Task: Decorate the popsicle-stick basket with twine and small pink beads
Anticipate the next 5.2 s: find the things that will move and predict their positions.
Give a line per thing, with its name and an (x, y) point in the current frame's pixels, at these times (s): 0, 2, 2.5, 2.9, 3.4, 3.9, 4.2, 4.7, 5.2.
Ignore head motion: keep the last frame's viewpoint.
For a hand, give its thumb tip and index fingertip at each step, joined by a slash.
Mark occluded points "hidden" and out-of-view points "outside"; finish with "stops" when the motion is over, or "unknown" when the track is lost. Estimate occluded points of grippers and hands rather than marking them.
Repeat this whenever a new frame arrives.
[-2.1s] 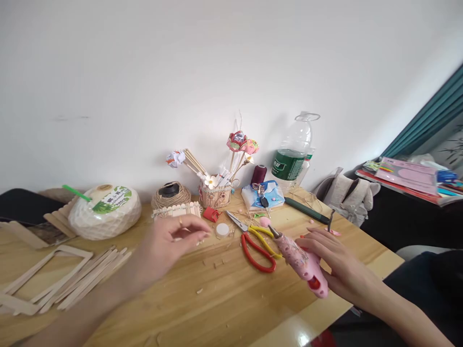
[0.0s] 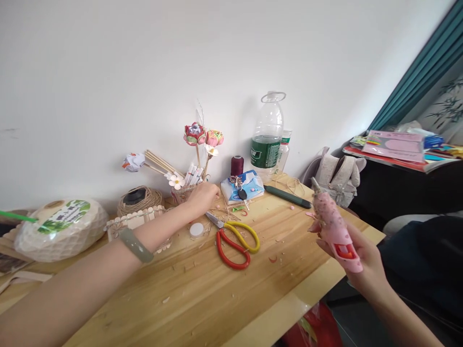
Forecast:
pink hot glue gun: (335, 229) hidden hidden (274, 215) (279, 234) stops
small pink bead: hidden (117, 225) (118, 225) (178, 248) (216, 253) (225, 251) (237, 259) (214, 267) (193, 268)
left hand: (220, 201)/(220, 194) (106, 227)/(116, 230) (108, 226)/(116, 228) (174, 247)/(173, 250) (219, 253)/(215, 254) (229, 249)/(228, 253) (224, 228)/(227, 239) (214, 269)/(221, 267) (196, 270)/(192, 271)

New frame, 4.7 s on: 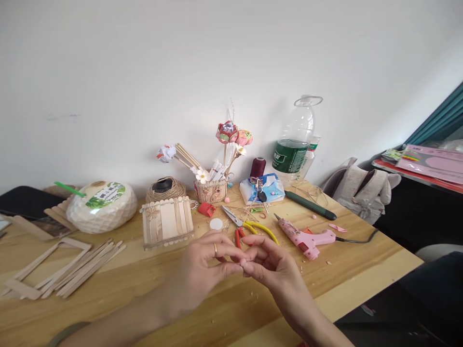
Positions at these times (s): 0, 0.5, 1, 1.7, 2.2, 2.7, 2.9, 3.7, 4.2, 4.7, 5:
small pink bead: (243, 262) (224, 260) (223, 257) (217, 253) (216, 256) (210, 257) (211, 254) (211, 257) (218, 254) hidden hidden
left hand: (244, 264)/(251, 263) (227, 263)/(223, 263) (221, 260)/(226, 252) (221, 251)/(219, 248) (215, 257)/(212, 257) (209, 258)/(204, 260) (211, 253)/(209, 251) (209, 258)/(205, 259) (209, 252)/(212, 246) (205, 262)/(209, 269) (150, 223)/(153, 216)
right hand: (243, 262)/(239, 243) (225, 259)/(229, 268) (226, 253)/(230, 262) (228, 255)/(223, 258) (225, 253)/(218, 259) (255, 228)/(254, 241) (236, 245)/(236, 267) (220, 253)/(214, 264) (222, 249)/(220, 263) (238, 247)/(235, 262) (245, 225)/(249, 249)

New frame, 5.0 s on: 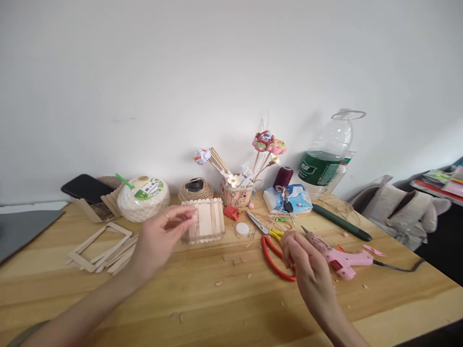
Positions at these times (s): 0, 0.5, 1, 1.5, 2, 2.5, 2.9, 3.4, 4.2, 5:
small pink bead: hidden hidden hidden hidden hidden hidden (174, 206) (176, 205) (196, 183) hidden
left hand: (194, 221)/(197, 215) (189, 210)/(192, 210) (189, 207)/(191, 207) (178, 206)/(186, 199) (190, 208)/(190, 202) (192, 207)/(190, 203) (185, 206)/(190, 203) (181, 208)/(190, 201) (183, 215)/(190, 203) (185, 216)/(189, 208)
right hand: (287, 235)/(290, 259) (228, 219)/(231, 232) (203, 206)/(201, 195) (192, 208)/(197, 203) (192, 207)/(196, 203) (199, 194)/(198, 194) (192, 207)/(189, 210) (193, 205)/(191, 209) (217, 185)/(217, 189) (246, 220)/(242, 225)

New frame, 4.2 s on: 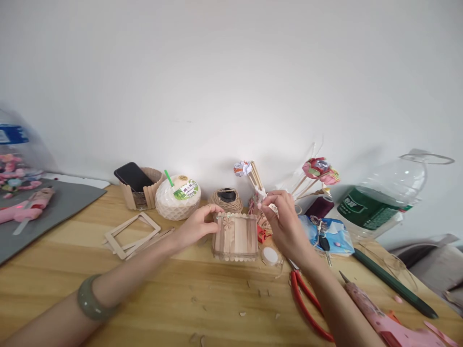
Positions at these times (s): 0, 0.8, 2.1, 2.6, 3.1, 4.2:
pink hot glue gun: (383, 319) (383, 319) (409, 343) outside outside hidden
small pink bead: (259, 205) hidden (288, 287) (280, 285) (274, 283) (311, 292)
right hand: (263, 205)/(261, 209) (278, 248)/(271, 252) outside/(384, 322) outside (428, 334)/(394, 297) unknown

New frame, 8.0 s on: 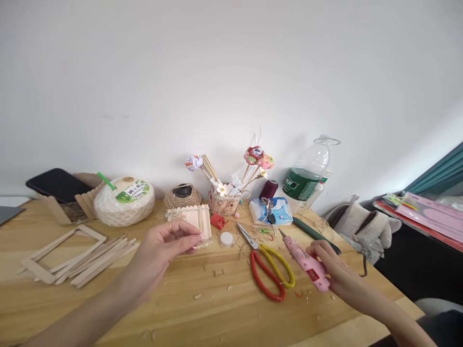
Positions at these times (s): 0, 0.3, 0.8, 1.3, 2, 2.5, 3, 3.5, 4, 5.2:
pink hot glue gun: (307, 263) (328, 278) (324, 273) stops
small pink bead: (202, 236) (204, 244) (215, 257) (208, 261) (188, 225) (179, 214) stops
left hand: (202, 235)/(198, 234) (205, 242)/(201, 241) (219, 259)/(213, 255) (211, 259)/(208, 265) (158, 237)/(160, 232) (180, 238)/(174, 198) (181, 241)/(178, 204) stops
right hand: (319, 270)/(308, 264) (341, 284)/(326, 275) (261, 263)/(260, 263) (211, 263)/(208, 270) (190, 226)/(189, 233) (184, 217)/(181, 219) (183, 219)/(178, 219) (177, 222)/(177, 221) (184, 217)/(177, 215) (185, 217)/(177, 217)

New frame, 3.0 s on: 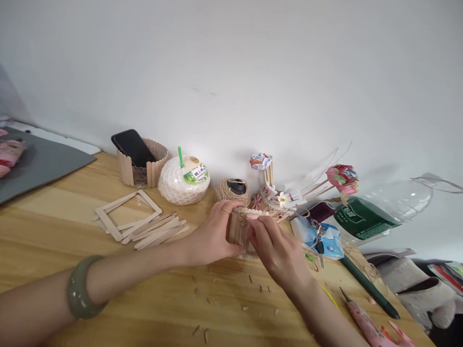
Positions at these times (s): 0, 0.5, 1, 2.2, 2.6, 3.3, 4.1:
popsicle-stick basket with twine bow: (242, 229) (242, 229) (247, 233) (245, 233) (244, 233) (245, 239) (243, 245)
small pink bead: (249, 219) (246, 219) (246, 220) (248, 220) (246, 219) (243, 222) (239, 230)
left hand: (248, 251)/(245, 206) (248, 253)/(245, 207) (245, 251)/(244, 206) (246, 251)/(245, 208) (245, 250)/(243, 208) (246, 245)/(245, 214) (246, 232)/(243, 234)
right hand: (257, 229)/(247, 225) (252, 230)/(245, 227) (257, 226)/(252, 223) (255, 225)/(249, 223) (252, 224)/(246, 221) (257, 234)/(263, 212) (253, 243)/(265, 220)

